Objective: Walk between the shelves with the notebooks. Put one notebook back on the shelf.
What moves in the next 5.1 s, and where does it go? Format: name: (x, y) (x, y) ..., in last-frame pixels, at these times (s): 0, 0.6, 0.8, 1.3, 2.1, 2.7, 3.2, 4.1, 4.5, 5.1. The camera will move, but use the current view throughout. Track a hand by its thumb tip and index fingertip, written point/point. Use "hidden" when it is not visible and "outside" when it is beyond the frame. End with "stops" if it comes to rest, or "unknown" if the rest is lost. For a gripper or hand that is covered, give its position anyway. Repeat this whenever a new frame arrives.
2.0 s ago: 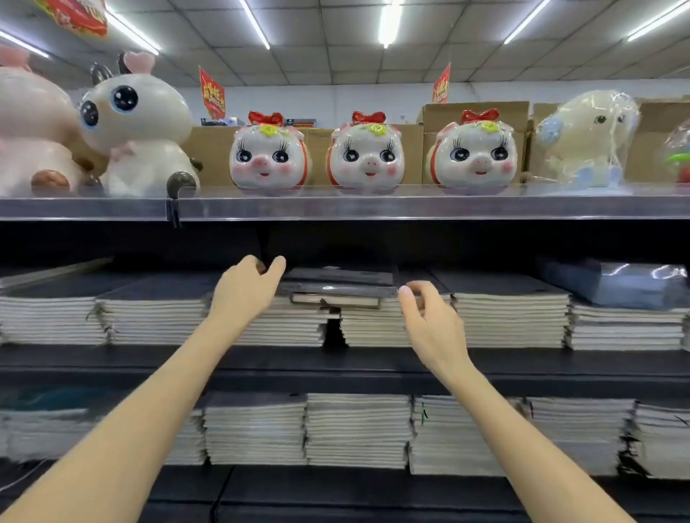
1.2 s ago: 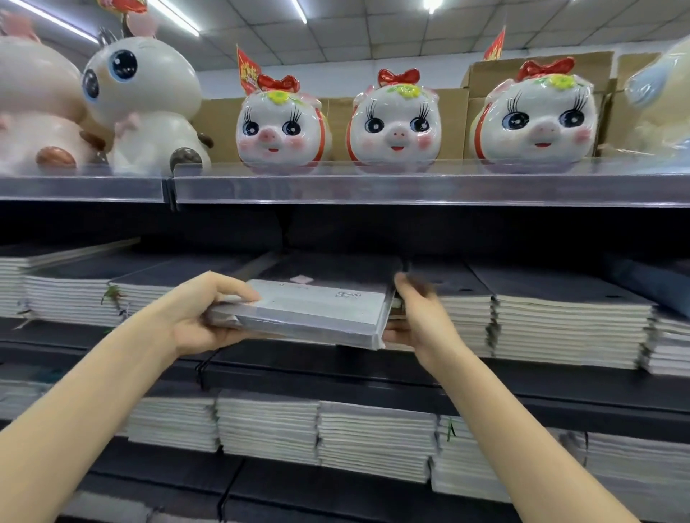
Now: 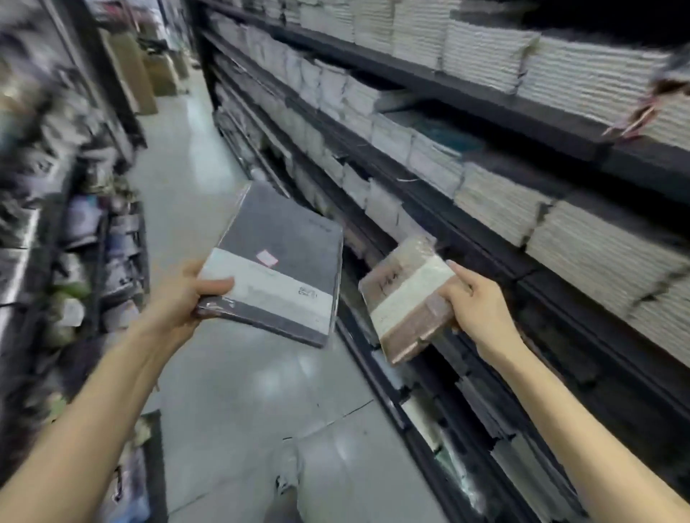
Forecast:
grey notebook with white band: (275, 264) (182, 193) (187, 172) (163, 110) (157, 44) (161, 18) outside outside outside outside
brown notebook marked 18: (410, 299) (275, 219) (265, 192) (230, 118) (210, 59) (201, 27) outside outside outside outside
left hand: (232, 287)/(241, 265) (170, 206)/(170, 194) (174, 178)/(174, 172) (153, 116)/(150, 105) (149, 44)/(149, 39) (153, 19)/(155, 13) (158, 1)/outside outside outside outside
right hand: (443, 278)/(430, 256) (281, 209)/(291, 203) (273, 180)/(272, 184) (231, 105)/(232, 108) (207, 41)/(209, 42) (197, 11)/(198, 10) outside outside outside outside

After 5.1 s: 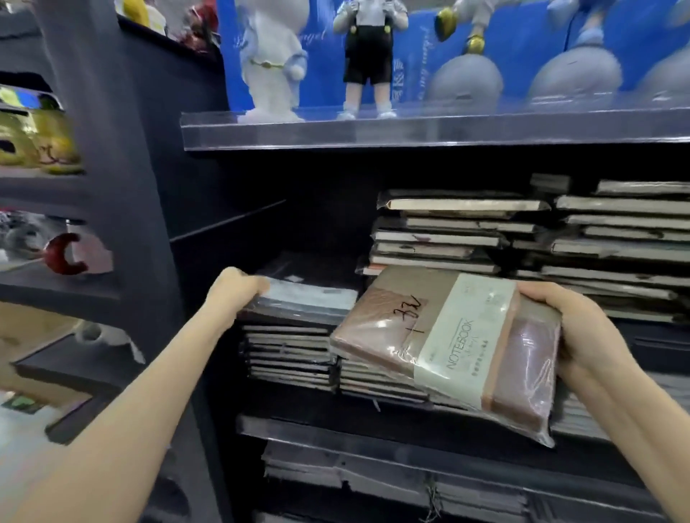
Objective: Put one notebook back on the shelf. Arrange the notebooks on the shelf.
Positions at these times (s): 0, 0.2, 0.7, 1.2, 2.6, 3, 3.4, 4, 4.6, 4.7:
brown notebook marked 18: (451, 343) (466, 369) (439, 353) (319, 336) (167, 329) (171, 295) (188, 287) (216, 271) (350, 284) (353, 283)
dark notebook with pale band and cream pages: (464, 203) (464, 203) (464, 203) (464, 203) (293, 288) (302, 277) (322, 274) stops
brown notebook marked 20: (466, 224) (466, 224) (466, 224) (466, 224) (466, 224) (466, 224) (438, 206) (436, 226) (421, 225) (406, 232)
left hand: (271, 284)/(262, 289) (302, 275)/(288, 259) (325, 300)/(320, 345) (314, 299)/(302, 282) (177, 291)/(130, 244) (188, 261)/(155, 219) (212, 251)/(172, 210) (229, 232)/(192, 197) (322, 231)/(306, 235) (323, 223)/(316, 237)
right hand: (510, 286)/(497, 291) (530, 308)/(515, 314) (525, 316)/(507, 319) (505, 175)/(503, 211) (309, 287)/(320, 291) (308, 273)/(311, 266) (416, 220)/(453, 188) (405, 273)/(417, 230) (403, 245)/(402, 227) (385, 261)/(386, 238)

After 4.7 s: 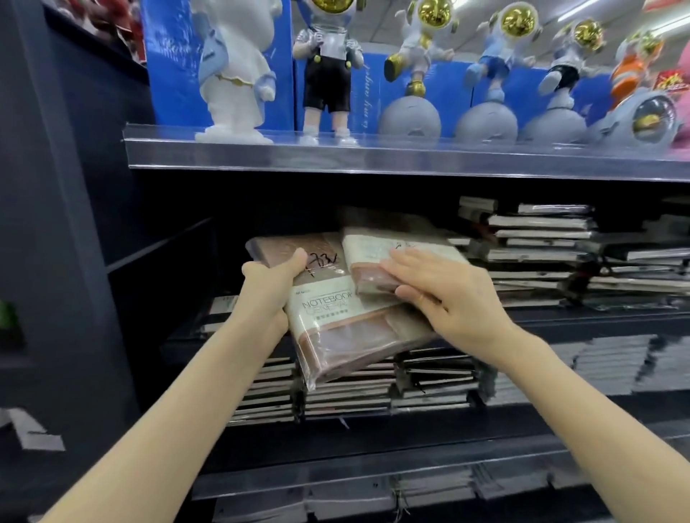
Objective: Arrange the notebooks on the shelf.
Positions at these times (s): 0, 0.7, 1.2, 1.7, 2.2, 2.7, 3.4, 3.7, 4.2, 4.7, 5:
brown notebook marked 18: (336, 307) (341, 360) (293, 240) (295, 256) (227, 361) (218, 361) (161, 427) (141, 450) (114, 489) (182, 444) (295, 388)
brown notebook marked 20: (399, 254) (366, 358) (313, 242) (307, 256) (237, 353) (226, 352) (176, 420) (156, 440) (131, 481) (198, 434) (309, 384)
dark notebook with light blue band: (412, 246) (412, 246) (407, 242) (402, 239) (398, 236) (409, 266) (283, 254) (243, 284) (248, 301) (255, 289) (255, 289)
left hand: (305, 249)/(287, 263) (349, 351)/(311, 290) (281, 254)/(247, 186) (284, 261)/(237, 199) (225, 319)/(198, 286) (207, 311)/(191, 294) (178, 365)/(141, 315) (155, 383)/(111, 333) (139, 421)/(98, 361) (196, 384)/(169, 329) (295, 337)/(269, 295)
right hand: (395, 284)/(383, 261) (399, 328)/(393, 306) (338, 253)/(349, 221) (336, 259)/(339, 240) (376, 252)/(395, 230) (420, 292)/(397, 270) (294, 273)/(264, 253) (249, 287)/(230, 266) (258, 323)/(252, 305) (276, 337)/(296, 301) (335, 338)/(341, 320)

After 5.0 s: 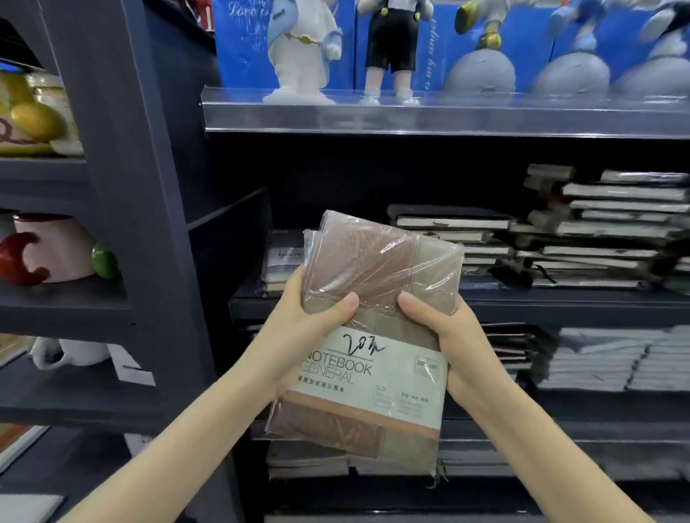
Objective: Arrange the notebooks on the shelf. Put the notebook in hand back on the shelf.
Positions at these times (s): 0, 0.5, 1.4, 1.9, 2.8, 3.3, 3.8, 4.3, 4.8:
brown notebook marked 18: (356, 345) (472, 342) (520, 321) (511, 314) (525, 328) outside outside outside outside
brown notebook marked 20: (369, 343) (484, 342) (529, 317) (522, 308) (537, 328) outside outside outside outside
dark notebook with light blue band: (285, 257) (324, 251) (307, 261) (307, 261) (307, 261) hidden hidden hidden hidden
dark notebook with pale green band: (447, 218) (447, 218) (433, 219) (399, 228) (307, 257) stops
left hand: (360, 295)/(332, 256) (336, 277)/(319, 277) (409, 209)/(383, 216) (363, 232)/(362, 232) (543, 282)/(485, 261) outside outside outside (570, 256)/(547, 252)
right hand: (397, 300)/(400, 285) (514, 311)/(514, 290) (569, 284)/(563, 267) (580, 277)/(548, 260) (590, 297)/(571, 284) outside outside outside (632, 243)/(602, 229)

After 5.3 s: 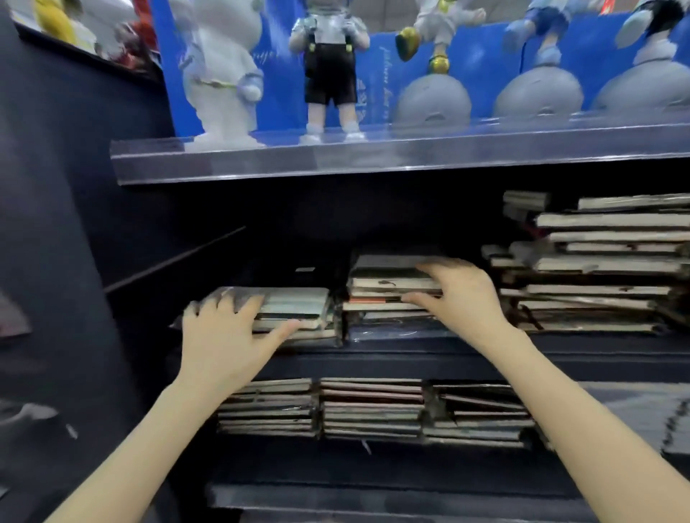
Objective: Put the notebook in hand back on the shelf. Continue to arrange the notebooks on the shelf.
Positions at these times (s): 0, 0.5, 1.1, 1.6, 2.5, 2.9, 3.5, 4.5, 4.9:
dark notebook with pale green band: (275, 303) (261, 307) stops
brown notebook with pale green band: (394, 272) (440, 304) outside outside outside stops
black notebook with silver band: (389, 287) (389, 287) (389, 287) (389, 287) (389, 287) (401, 280) (350, 255) (284, 286) (254, 307)
black notebook with orange and grey strip: (386, 305) (386, 305) (386, 305) (386, 305) (386, 305) (386, 305) (386, 305) (435, 245) (278, 275)
left hand: (297, 319)/(260, 310) (424, 284)/(389, 287) outside/(677, 260) outside (523, 291)/(506, 278) (358, 300)/(338, 282) (214, 265)/(213, 281) (273, 309)/(263, 291) (186, 235)/(214, 247)
right hand: (399, 297)/(416, 266) (501, 346)/(498, 300) outside outside outside (448, 295)/(449, 258) (377, 270)/(385, 260) (444, 252)/(450, 269) (278, 292)/(299, 279)

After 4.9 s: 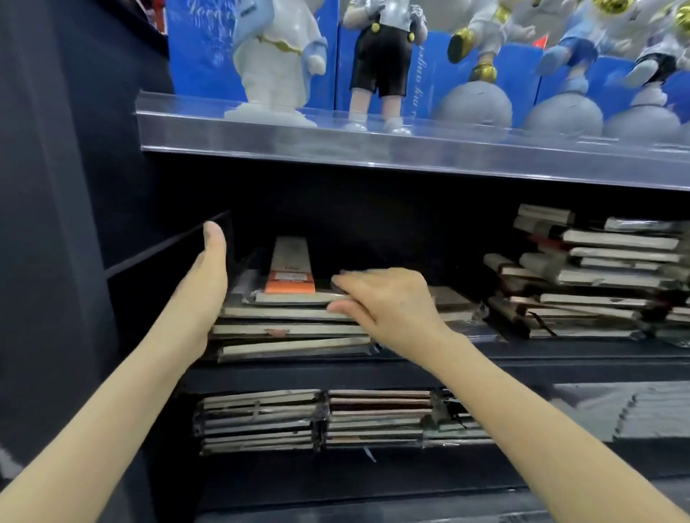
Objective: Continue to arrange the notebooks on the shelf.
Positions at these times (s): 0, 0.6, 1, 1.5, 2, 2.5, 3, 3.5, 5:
black notebook with orange and grey strip: (318, 275) (298, 277) (289, 282) (303, 280) (303, 280) (303, 280) (303, 280) (303, 280) hidden
brown notebook with white price sticker: (453, 304) (453, 304) (426, 306) (479, 304) (535, 341) (546, 377) outside outside (584, 355)
blue notebook with white band: (419, 335) (419, 335) (419, 335) (419, 335) (419, 335) (419, 335) (431, 314) (466, 350) (398, 438)
left hand: (217, 221)/(229, 238) (230, 233)/(236, 264) (388, 319)/(367, 287) (459, 314)/(431, 296) (513, 361)/(461, 320) (532, 426)/(472, 354) (477, 340)/(440, 300) (544, 406)/(474, 347) (379, 447)/(386, 399)
right hand: (329, 294)/(339, 280) (379, 254)/(361, 266) (438, 333)/(434, 300) (502, 318)/(495, 308) (595, 341)/(568, 329) (563, 376)/(547, 369) outside outside (622, 336)/(615, 314)

